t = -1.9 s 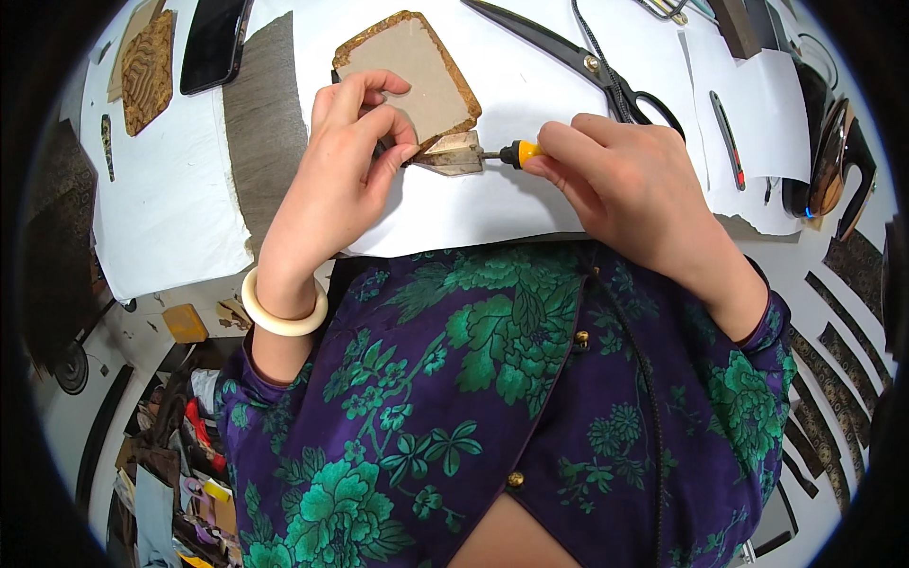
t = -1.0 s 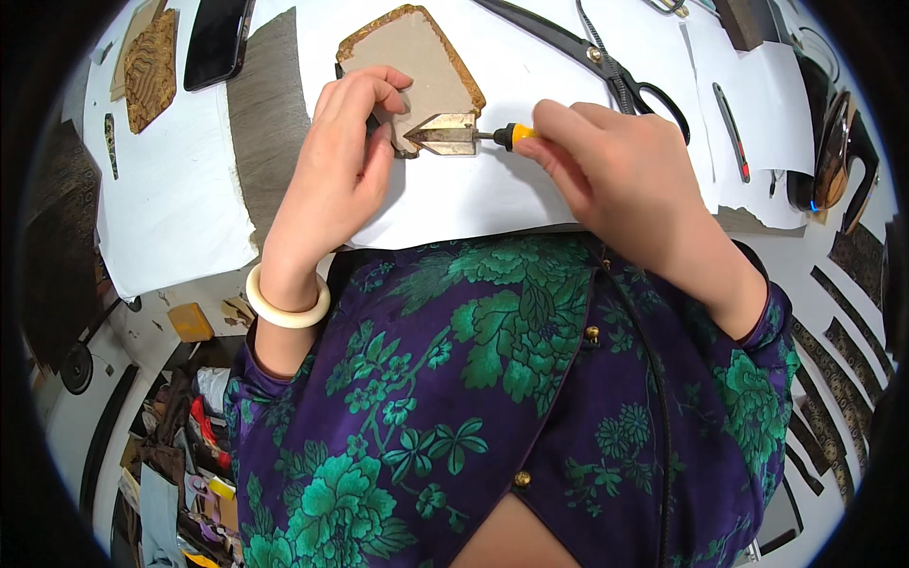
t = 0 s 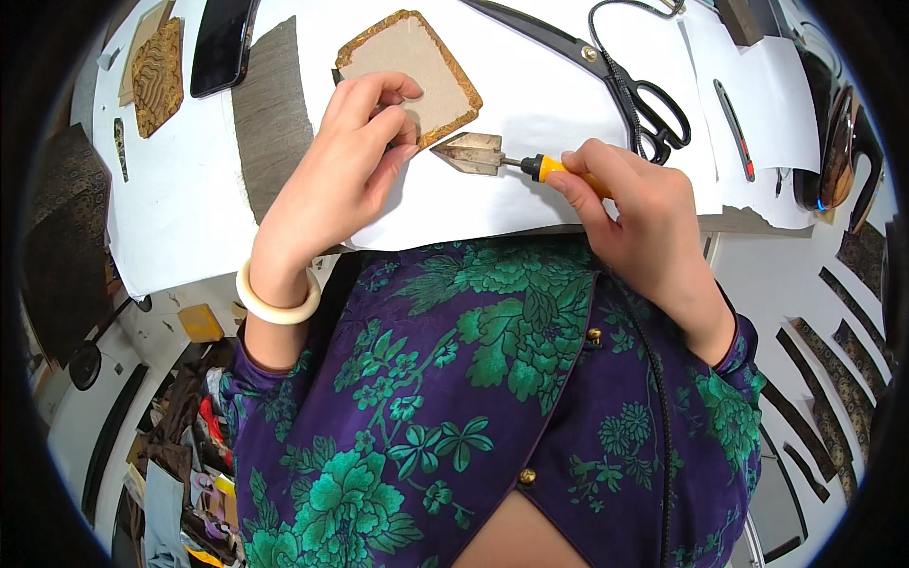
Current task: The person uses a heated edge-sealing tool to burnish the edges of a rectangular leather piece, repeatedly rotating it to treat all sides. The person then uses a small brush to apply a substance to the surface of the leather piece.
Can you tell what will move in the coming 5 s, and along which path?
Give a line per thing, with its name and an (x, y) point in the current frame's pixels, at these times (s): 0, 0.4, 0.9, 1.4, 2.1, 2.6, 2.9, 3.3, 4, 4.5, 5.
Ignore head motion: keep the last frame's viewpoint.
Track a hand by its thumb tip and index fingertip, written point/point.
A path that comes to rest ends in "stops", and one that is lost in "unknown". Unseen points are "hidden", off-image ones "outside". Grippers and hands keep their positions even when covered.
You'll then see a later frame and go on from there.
brown patterned panel with cardboard backing: (406, 82) (410, 77) (410, 76) (410, 76) (419, 98) (460, 139) (452, 154) (507, 178) (417, 206) (382, 203) (422, 125)
small sealing iron with yellow handle: (531, 166) (526, 164) (515, 167) (548, 140) (588, 86) (573, 13) (641, 31) (631, 155) (673, 168) (671, 165) (609, 137)
left hand: (404, 149)/(396, 144) (414, 137)/(416, 131) (408, 133)/(411, 122) (416, 151)/(410, 139) (408, 118)/(368, 57) (412, 158)/(426, 93) (449, 133)/(483, 69) (492, 129)/(524, 49) (458, 174)/(486, 69) (412, 193)/(445, 56) (429, 97)/(430, 76)
right hand: (554, 176)/(582, 178) (550, 176)/(579, 180) (542, 187)/(562, 191) (562, 154)/(595, 164) (564, 117)/(571, 116) (519, 110)/(552, 68) (660, 56)/(604, 72) (651, 173)/(612, 149) (670, 177)/(670, 145) (681, 177)/(693, 140) (625, 149)/(644, 149)

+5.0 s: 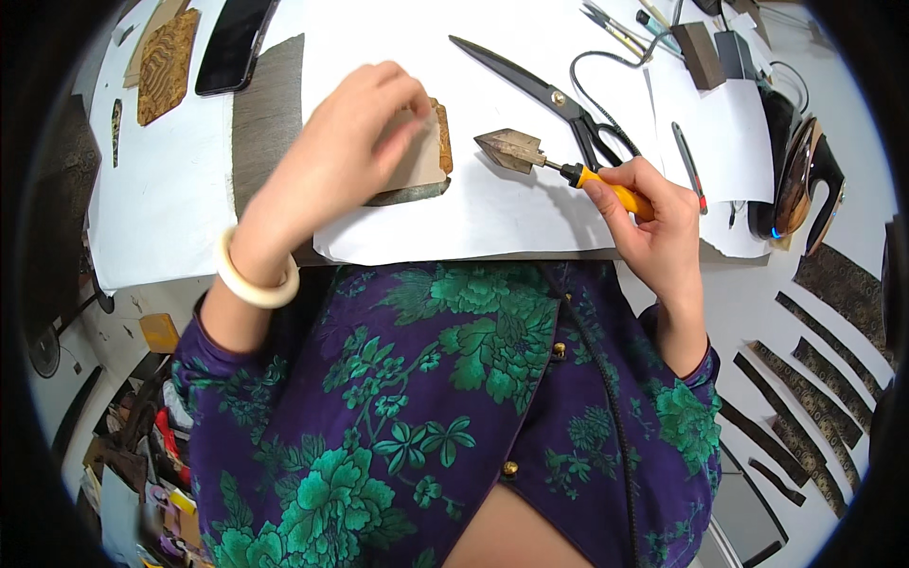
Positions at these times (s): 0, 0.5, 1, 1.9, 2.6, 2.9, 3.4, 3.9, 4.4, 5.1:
brown patterned panel with cardboard backing: (405, 153) (392, 152) (393, 146) (441, 174) (382, 150) (371, 139) stops
small sealing iron with yellow handle: (571, 173) (529, 178) (561, 142) (609, 189) (588, 160) (558, 161) (537, 163) (532, 156) (534, 148) (535, 165)
left hand: (414, 127)/(418, 109) (418, 171)/(422, 147) (401, 153)/(390, 87) (469, 147)/(483, 105) (402, 123)/(398, 79) (420, 146)/(407, 147) (429, 147)/(410, 150) (422, 147)/(407, 149) (426, 162)/(409, 156) (422, 150)/(424, 143)
right hand: (585, 184)/(602, 184) (543, 188)/(567, 189) (574, 152)/(585, 157) (631, 184)/(631, 201) (603, 171)/(612, 175) (572, 170)/(593, 174) (558, 172)/(576, 166) (555, 167)/(574, 161) (550, 158)/(575, 159) (551, 177)/(580, 178)

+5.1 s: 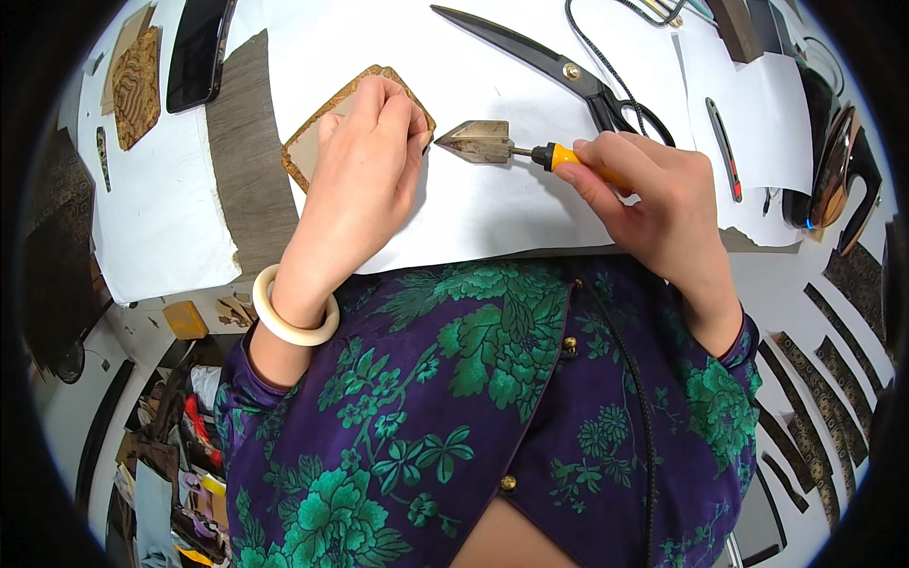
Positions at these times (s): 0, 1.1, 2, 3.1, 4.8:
brown patterned panel with cardboard backing: (358, 135) (368, 137) (370, 186) (345, 184) (326, 140)
small sealing iron with yellow handle: (543, 155) (561, 87) (618, 138) (626, 131) (558, 127)
left hand: (415, 139)/(416, 132) (389, 139)/(338, 80) (395, 158)/(350, 87) (353, 159)/(296, 87) (353, 73)/(345, 29)
right hand: (562, 169)/(596, 169) (580, 104)/(592, 115) (651, 140)/(646, 172) (673, 146)/(661, 186) (592, 137)/(520, 146)

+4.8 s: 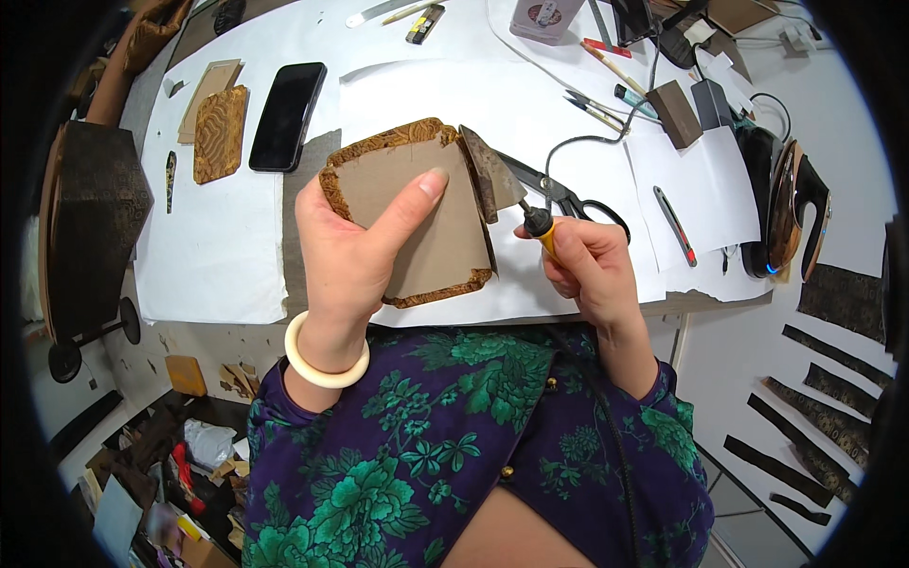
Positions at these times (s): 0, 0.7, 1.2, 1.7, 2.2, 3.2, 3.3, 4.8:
brown patterned panel with cardboard backing: (412, 213) (398, 186) (371, 183) (390, 182) (427, 224) (429, 225) (429, 218) (429, 217)
small sealing iron with yellow handle: (537, 220) (527, 238) (537, 237) (551, 238) (555, 245) (511, 239) (509, 231) (476, 257)
left hand: (434, 179)/(426, 153) (398, 171)/(387, 135) (381, 158)/(359, 127) (419, 170)/(394, 128) (437, 263)/(413, 239) (418, 261)/(402, 260) (417, 260)/(402, 258) (404, 263)/(396, 259)
right hand: (557, 223)/(514, 235) (551, 242)/(547, 260) (555, 248)/(547, 258) (567, 251)/(556, 241) (564, 245)/(586, 239) (523, 238)/(543, 232) (522, 235)/(545, 229) (493, 263)/(502, 250)

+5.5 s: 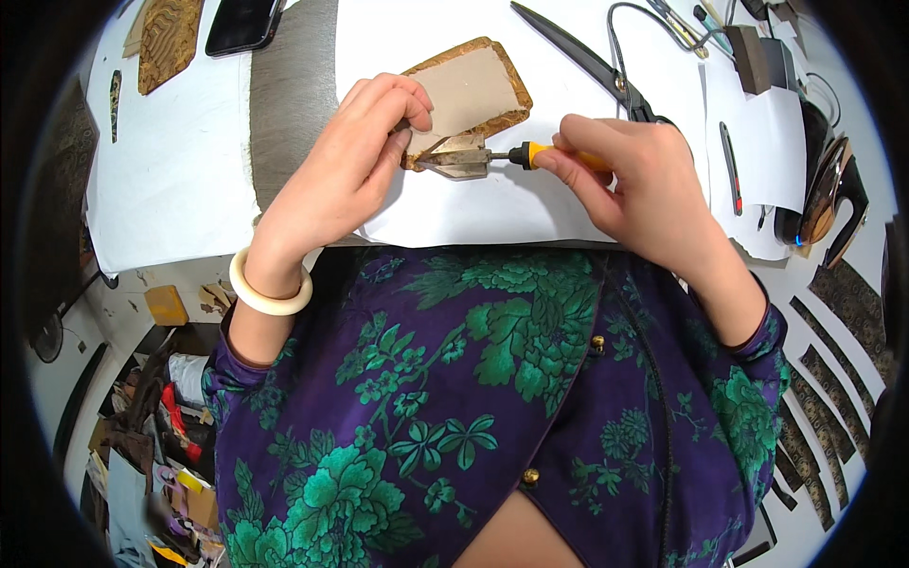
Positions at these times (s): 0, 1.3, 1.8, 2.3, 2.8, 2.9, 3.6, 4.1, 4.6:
brown patterned panel with cardboard backing: (454, 99) (464, 101) (453, 98) (456, 80) (465, 165) (458, 145) (540, 68) (529, 68) (534, 28)
small sealing iron with yellow handle: (520, 155) (586, 138) (583, 125) (648, 60) (744, 94) (756, 95) (716, 68) (767, 50) (782, 82)
left hand: (401, 136)/(416, 130) (447, 167)/(435, 117) (443, 167)/(423, 118) (444, 118)/(414, 69) (446, 209)/(455, 221) (445, 185)/(450, 196) (443, 50)/outside (491, 43)/(498, 22) (457, 45)/outside
right hand: (543, 162)/(564, 155) (599, 143)/(628, 157) (598, 124)/(629, 140) (659, 81)/(645, 88) (759, 117)/(717, 95) (769, 120)/(736, 101) (620, 116)/(658, 108) (648, 51)/(695, 56) (671, 55)/(718, 75)

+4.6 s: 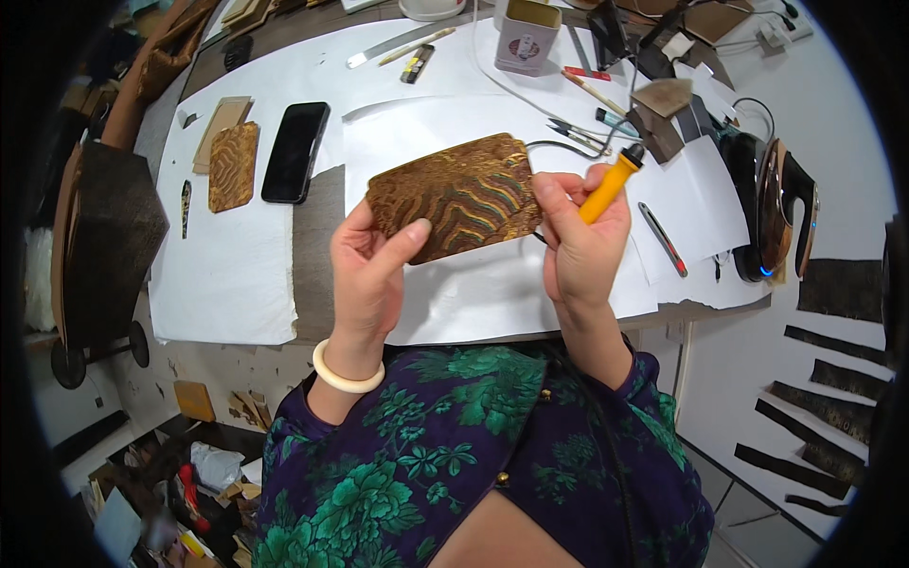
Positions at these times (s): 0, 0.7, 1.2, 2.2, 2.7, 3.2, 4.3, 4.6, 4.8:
brown patterned panel with cardboard backing: (454, 199) (379, 200) (385, 211) (357, 214) (364, 195) (378, 204) (385, 217) (407, 226) (410, 232)
small sealing iron with yellow handle: (632, 155) (588, 176) (564, 214) (547, 218) (529, 214) (612, 179) (561, 230) (576, 238) (575, 239)
left hand: (415, 217)/(412, 177) (375, 210)/(368, 166) (385, 226)/(368, 171) (349, 227)/(340, 171) (347, 203)/(346, 157) (349, 209)/(361, 157) (358, 223)/(371, 167) (364, 222)/(396, 171) (372, 218)/(408, 176)
right hand: (541, 184)/(586, 179) (588, 195)/(556, 199) (582, 219)/(578, 230) (569, 213)/(586, 244) (556, 223)/(555, 241) (619, 205)/(610, 186) (583, 236)/(573, 236) (603, 232)/(588, 236) (597, 234)/(582, 239)

